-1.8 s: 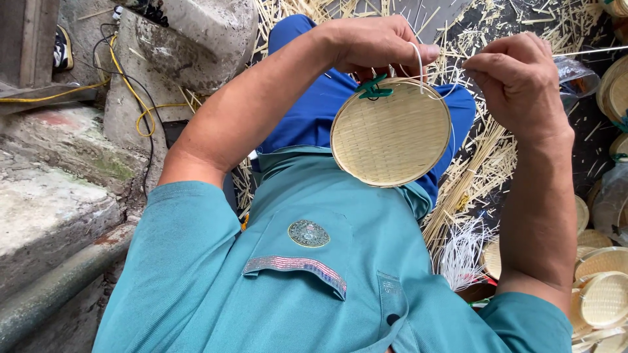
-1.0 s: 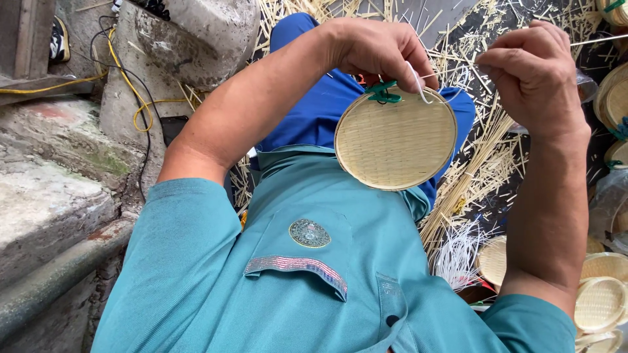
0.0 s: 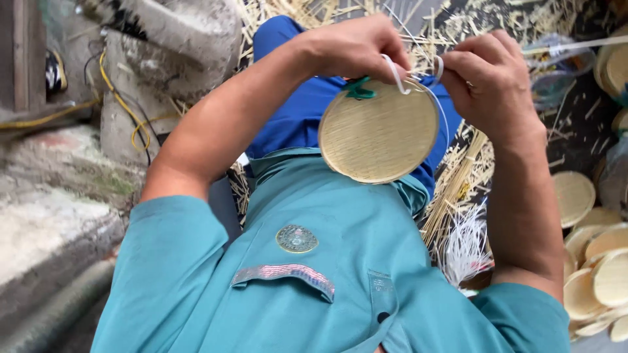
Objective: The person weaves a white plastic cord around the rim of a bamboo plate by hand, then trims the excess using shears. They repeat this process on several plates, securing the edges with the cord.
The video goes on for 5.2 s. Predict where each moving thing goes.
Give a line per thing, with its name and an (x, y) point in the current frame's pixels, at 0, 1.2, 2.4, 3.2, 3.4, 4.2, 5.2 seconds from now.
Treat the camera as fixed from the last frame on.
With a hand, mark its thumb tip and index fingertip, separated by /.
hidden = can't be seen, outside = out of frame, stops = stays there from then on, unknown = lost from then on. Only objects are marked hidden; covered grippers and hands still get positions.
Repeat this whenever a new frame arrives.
white plastic cord: (402, 86) (386, 88) (411, 97) (394, 98) (399, 98) (384, 91) (406, 95)
right hand: (445, 71)/(447, 64) (415, 80)/(413, 81) (413, 136)/(425, 130) (415, 90)/(414, 85) (414, 90)/(413, 87) (396, 101)/(407, 89) (445, 90)/(427, 91)

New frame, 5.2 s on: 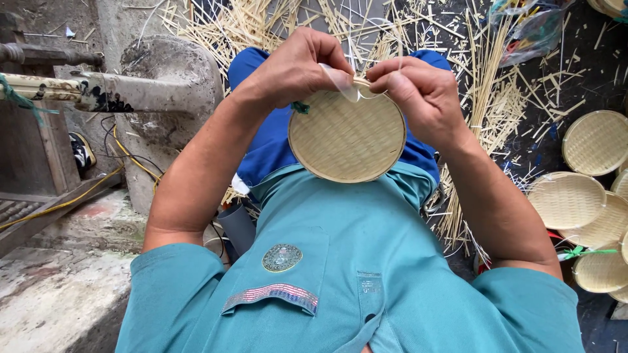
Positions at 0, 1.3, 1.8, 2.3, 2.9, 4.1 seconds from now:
white plastic cord: (357, 95) (354, 99) (351, 103) (350, 106) (350, 105) (341, 105)
right hand: (389, 80)/(374, 86) (372, 104)/(376, 96) (371, 105)/(374, 92) (376, 93)/(366, 81) (369, 86)/(372, 89) (361, 65)/(370, 74)

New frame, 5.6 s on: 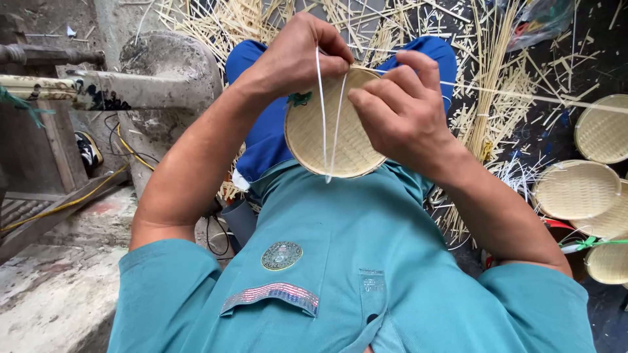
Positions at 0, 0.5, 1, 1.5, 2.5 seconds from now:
round woven bamboo plate: (341, 123) (363, 100) (383, 98) (380, 99) (381, 115)
white plastic cord: (337, 123) (323, 118) (344, 132) (344, 163) (379, 182)
left hand: (341, 67)/(348, 62) (351, 75)/(346, 69) (370, 104)/(366, 99) (369, 94)/(366, 86) (373, 112)/(366, 105)
right hand: (354, 113)/(353, 109) (359, 103)/(365, 95) (371, 106)/(367, 107) (375, 106)/(369, 114) (385, 90)/(387, 91)

